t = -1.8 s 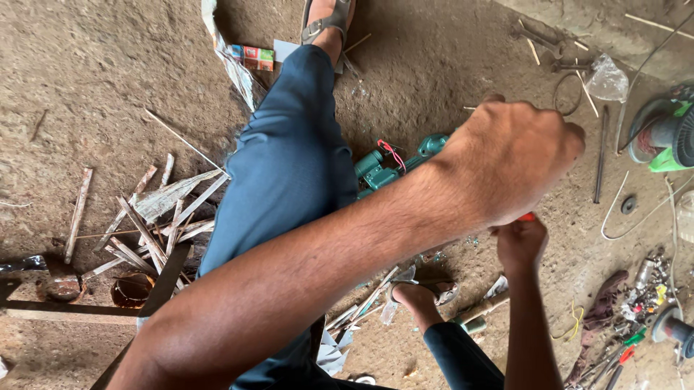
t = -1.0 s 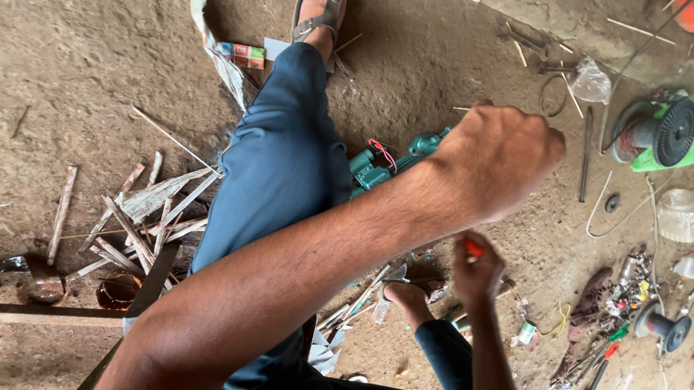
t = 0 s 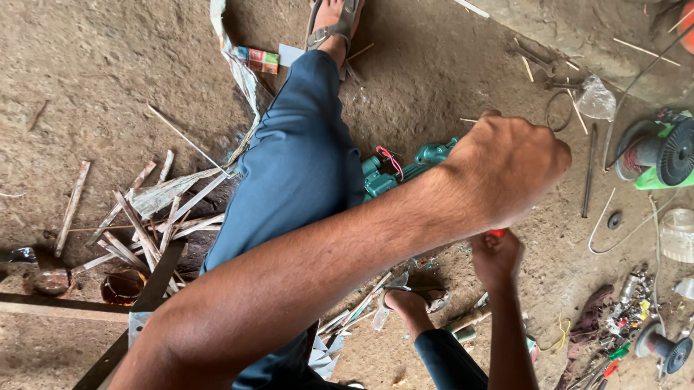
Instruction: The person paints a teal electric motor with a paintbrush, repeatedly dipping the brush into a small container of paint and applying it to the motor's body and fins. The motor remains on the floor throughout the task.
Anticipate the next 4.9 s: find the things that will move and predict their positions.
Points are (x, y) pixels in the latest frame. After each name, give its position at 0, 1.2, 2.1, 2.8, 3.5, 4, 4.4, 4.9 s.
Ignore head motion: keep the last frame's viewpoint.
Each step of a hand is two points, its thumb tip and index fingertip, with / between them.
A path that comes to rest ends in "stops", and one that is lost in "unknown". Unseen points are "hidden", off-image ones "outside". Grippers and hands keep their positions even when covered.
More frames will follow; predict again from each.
red-handled paintbrush: (496, 233) hidden (517, 223) hidden hidden hidden hidden hidden
left hand: (528, 165)/(522, 161) (530, 177)/(529, 161) (517, 201)/(517, 171) (522, 169)/(510, 167) (514, 183)/(513, 171) (522, 177)/(516, 169) (523, 183)/(522, 169) (514, 196)/(522, 171)
right hand: (473, 229)/(477, 238) (476, 223)/(481, 234) (491, 219)/(495, 226) (471, 210)/(489, 204) (472, 213)/(484, 210) (448, 228)/(460, 204) (468, 229)/(474, 236) (443, 228)/(461, 197)

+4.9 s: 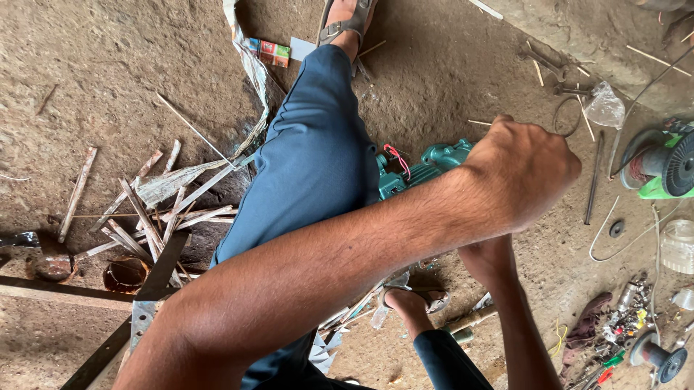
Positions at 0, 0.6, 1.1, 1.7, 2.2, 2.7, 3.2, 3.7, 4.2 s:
red-handled paintbrush: hidden hidden (461, 250) (472, 256) (451, 258) (461, 263) (475, 253) (463, 254) (488, 245)
left hand: (525, 199)/(534, 174) (525, 186)/(524, 173) (528, 187)/(528, 173) (517, 191)/(509, 179) (509, 201)/(516, 179) (516, 193)/(519, 179) (508, 198)/(512, 183) stops
right hand: (449, 228)/(468, 199) (448, 223)/(464, 202) (445, 248)/(449, 250) (462, 247)/(460, 246) (453, 257)/(452, 253) (449, 259)/(448, 251) (467, 251)/(467, 246) (453, 247)/(455, 251) (483, 244)/(480, 237)

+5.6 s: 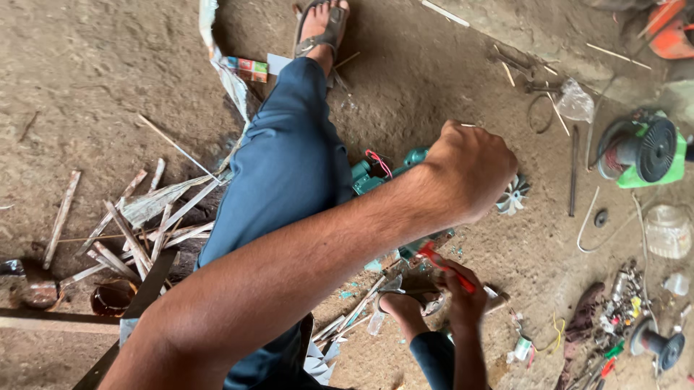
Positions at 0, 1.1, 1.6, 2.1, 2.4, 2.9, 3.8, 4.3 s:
red-handled paintbrush: (433, 256) (467, 230) (466, 239) hidden hidden hidden hidden (347, 245)
left hand: (469, 202)/(469, 178) (470, 204)/(472, 175) (473, 195)/(475, 175) (473, 190)/(474, 171) (472, 196)/(478, 168) (471, 178)/(474, 164) (481, 184)/(481, 168) (431, 115)/(463, 97)
right hand: (450, 271)/(449, 260) (454, 223)/(457, 226) (451, 233)/(454, 239) (451, 165)/(458, 149) (440, 191)/(449, 171) (431, 216)/(442, 186) (439, 223)/(448, 206) (338, 234)/(337, 229)

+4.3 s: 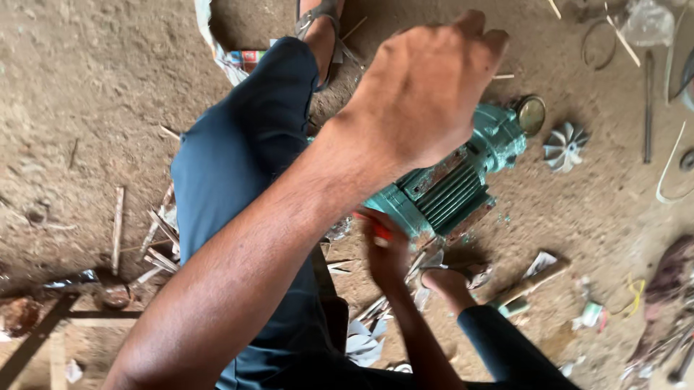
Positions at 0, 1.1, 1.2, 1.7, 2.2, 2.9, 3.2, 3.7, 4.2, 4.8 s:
red-handled paintbrush: (374, 225) (465, 236) (466, 223) (445, 215) (446, 197) (446, 202) hidden hidden hidden hidden
left hand: (439, 69)/(477, 39) (473, 104)/(496, 89) (471, 106)/(491, 90) (463, 115)/(470, 107) (467, 140)/(487, 114) (467, 133)/(479, 121) (490, 124)/(493, 114) (540, 157)/(535, 98) (530, 170)/(546, 74) (542, 171)/(543, 85)
right hand: (363, 215)/(362, 210) (484, 258)/(484, 248) (484, 242)/(484, 230) (455, 227)/(449, 217) (457, 196)/(453, 195) (446, 209)/(445, 203) unknown

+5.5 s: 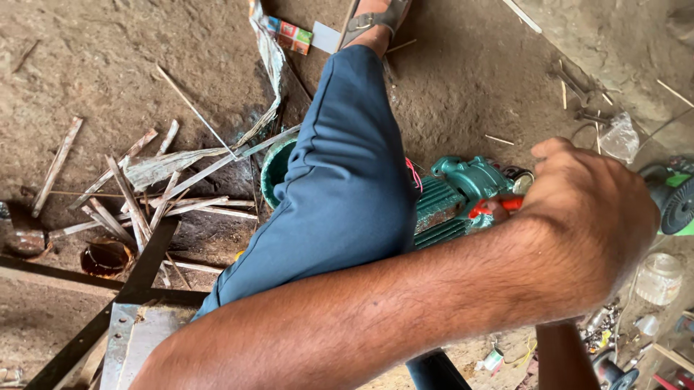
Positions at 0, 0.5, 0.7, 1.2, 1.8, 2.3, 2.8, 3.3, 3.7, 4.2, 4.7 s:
red-handled paintbrush: hidden hidden hidden hidden hidden hidden hidden (442, 246) (443, 243) (470, 242) (446, 244)
left hand: (556, 284)/(591, 203) (550, 261)/(585, 192) (552, 260)/(595, 188) (548, 254)/(587, 184) (556, 267)/(594, 192) (562, 270)/(592, 217) (559, 276)/(575, 234) (388, 42)/(369, 26) outside (375, 21)/(355, 29) (322, 30)/(314, 31)

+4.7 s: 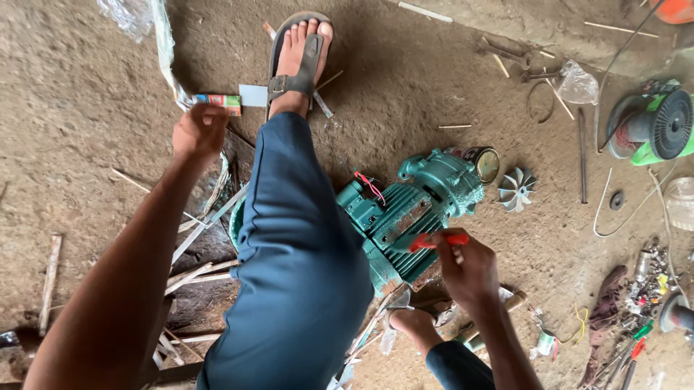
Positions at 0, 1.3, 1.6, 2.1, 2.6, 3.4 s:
red-handled paintbrush: (424, 242) (435, 241) (438, 252) (434, 246) (445, 242) (415, 246)
left hand: (234, 94)/(232, 95) (451, 185)/(460, 150) (474, 215)/(472, 189) (465, 216)/(460, 192) (463, 213)/(458, 190) (461, 218)/(463, 186)
right hand: (438, 240)/(432, 241) (455, 261)/(453, 253) (459, 280)/(454, 267) (455, 269)/(452, 260) (470, 264)/(467, 254) (443, 266)/(436, 255)

